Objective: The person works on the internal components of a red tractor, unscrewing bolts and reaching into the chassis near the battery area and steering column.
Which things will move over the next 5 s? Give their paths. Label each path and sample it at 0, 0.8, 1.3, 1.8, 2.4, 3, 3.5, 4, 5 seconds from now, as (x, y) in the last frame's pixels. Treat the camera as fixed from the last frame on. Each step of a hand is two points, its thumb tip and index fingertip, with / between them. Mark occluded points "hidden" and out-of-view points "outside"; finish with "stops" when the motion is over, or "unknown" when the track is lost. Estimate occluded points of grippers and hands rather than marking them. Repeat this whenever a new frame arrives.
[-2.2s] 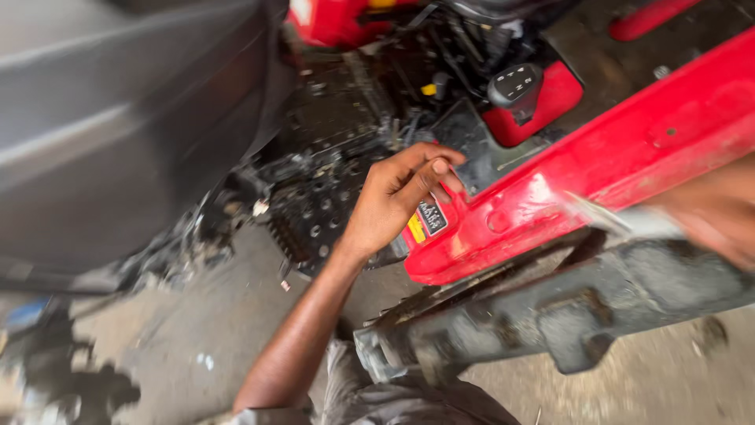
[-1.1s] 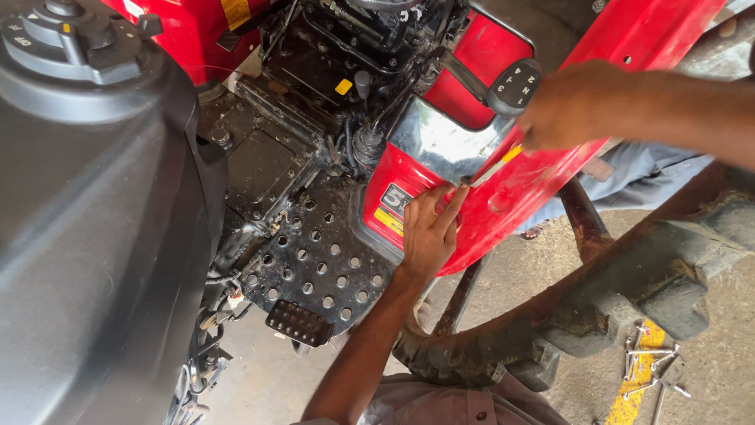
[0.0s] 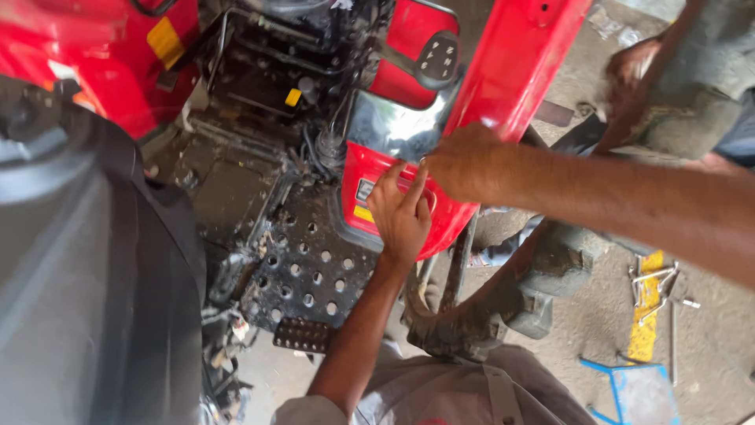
silver ring spanner with yellow band: (499, 165) (511, 161) (459, 119) (494, 155) (450, 117) (443, 128) (491, 136) (504, 170) (442, 122)
left hand: (420, 196)/(424, 168) (419, 183)/(442, 164) (418, 185)/(437, 167) (416, 185)/(437, 169) (415, 185)/(434, 166) (424, 192)/(437, 172) (423, 193)/(439, 172) (415, 188)/(433, 169) (413, 189)/(433, 171)
right hand: (454, 190)/(451, 184) (490, 165)/(493, 156) (456, 135)/(449, 130) (480, 154)/(475, 147) (455, 137)/(449, 130) (446, 140)/(440, 138) (477, 149)/(473, 144) (485, 168)/(482, 161) (449, 136)/(442, 131)

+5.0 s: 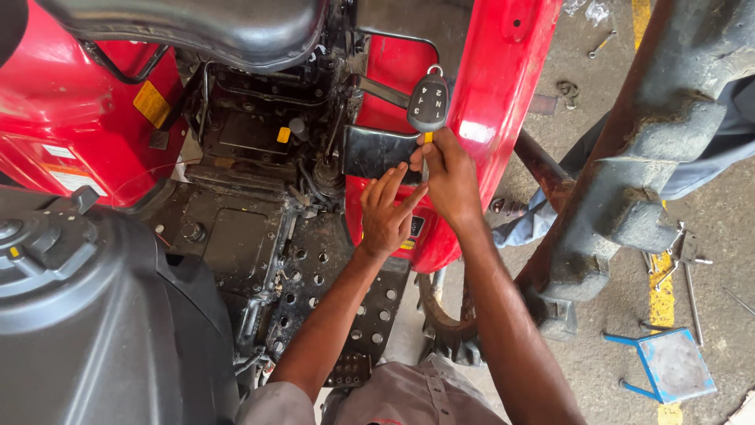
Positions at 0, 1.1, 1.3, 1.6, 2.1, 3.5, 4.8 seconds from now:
silver ring spanner with yellow band: (428, 135) (454, 134) (443, 134) (484, 164) (496, 181) (459, 139) (442, 128)
right hand: (438, 148)/(430, 143) (446, 153)/(439, 149) (449, 152)/(437, 150) (467, 171)/(461, 163) (476, 179)/(475, 170) (450, 156)/(443, 151) (448, 139)/(441, 124)

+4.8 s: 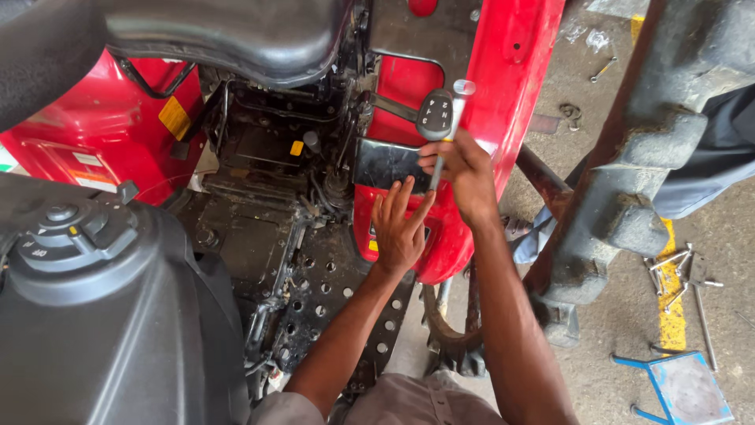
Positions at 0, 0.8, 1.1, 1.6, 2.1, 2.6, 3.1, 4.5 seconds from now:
silver ring spanner with yellow band: (448, 137) (504, 179) (465, 137) (472, 146) (474, 149) (511, 185) (458, 143) (473, 154)
right hand: (454, 147)/(447, 133) (498, 174)/(499, 161) (466, 149)/(459, 142) (471, 155)/(465, 145) (470, 159)/(464, 149) (500, 187)/(503, 176) (452, 146)/(439, 139) (440, 196)/(450, 181)

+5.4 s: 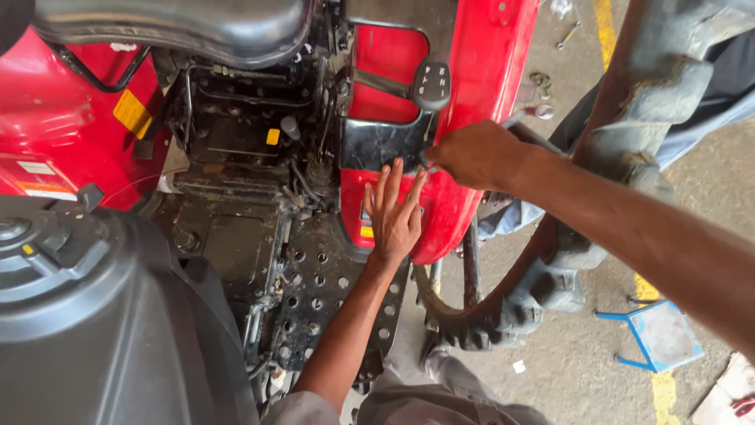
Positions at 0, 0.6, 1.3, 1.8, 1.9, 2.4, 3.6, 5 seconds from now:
silver ring spanner with yellow band: (490, 136) (471, 129) (504, 113) (553, 147) (571, 171) (571, 171) (301, 87) (294, 43)
left hand: (415, 201)/(422, 171) (420, 197)/(425, 170) (429, 196)/(435, 164) (426, 207)/(400, 178) (427, 211)/(400, 180) (431, 214)/(410, 182) (284, 135)/(317, 153) (320, 139)/(324, 129)
right hand: (442, 169)/(440, 164) (471, 137)/(491, 126) (634, 10)/(582, 23) (573, 77)/(539, 103) (574, 90)/(540, 117) (550, 139)/(517, 118) outside (335, 35)/(326, 46)

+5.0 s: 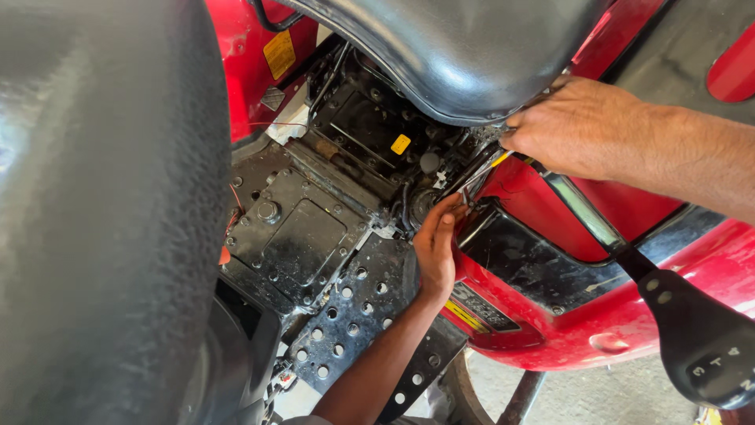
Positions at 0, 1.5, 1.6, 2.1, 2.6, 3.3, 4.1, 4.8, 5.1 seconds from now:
silver ring spanner with yellow band: (498, 162) hidden (402, 234) (422, 285) (408, 301) (437, 242) (461, 237) (454, 237) (444, 253)
left hand: (447, 215)/(455, 197) (433, 225)/(442, 208) (433, 224)/(442, 208) (435, 229)/(446, 216) (435, 234)/(445, 212) (444, 217)/(449, 202) (439, 222)/(447, 209) (434, 223)/(441, 204) (441, 218)/(445, 204)
right hand: (539, 147)/(518, 144) (414, 189)/(424, 172) (406, 197)/(425, 178) (367, 272)/(376, 266) (347, 299)/(359, 292) (419, 201)/(424, 199) (445, 170)/(444, 179) (436, 182)/(444, 190) (431, 195)/(436, 199)

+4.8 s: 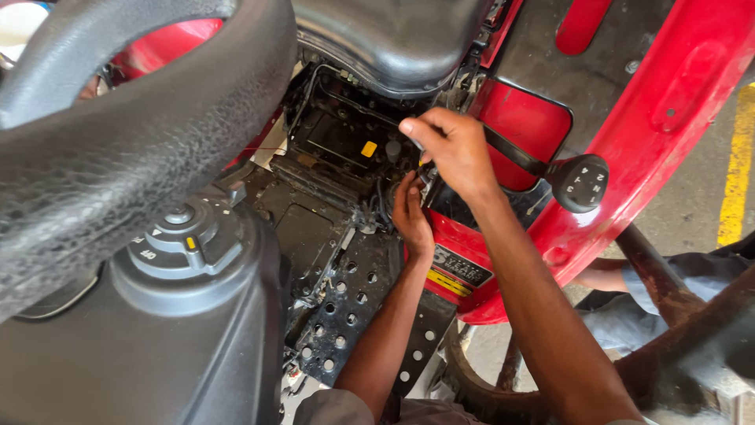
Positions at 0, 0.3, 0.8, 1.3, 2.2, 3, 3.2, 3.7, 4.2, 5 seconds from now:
silver ring spanner with yellow band: (421, 153) (418, 166) (442, 145) (424, 151) (405, 169) (400, 173) (413, 171) (396, 220) (394, 203) (396, 214)
left hand: (412, 188)/(415, 173) (417, 184)/(419, 173) (424, 184)/(425, 171) (416, 189)/(421, 175) (415, 189)/(420, 174) (433, 194)/(423, 181) (429, 194)/(427, 179) (415, 194)/(417, 180) (418, 193)/(422, 178) (412, 186)/(418, 176)
right hand: (402, 127)/(410, 137) (400, 136)/(405, 143) (443, 101)/(442, 104) (413, 122)/(416, 121) (394, 148)/(400, 159) (379, 177)/(388, 166) (394, 166)/(400, 158) (362, 267)/(364, 259) (367, 210)/(367, 215) (356, 252)/(364, 252)

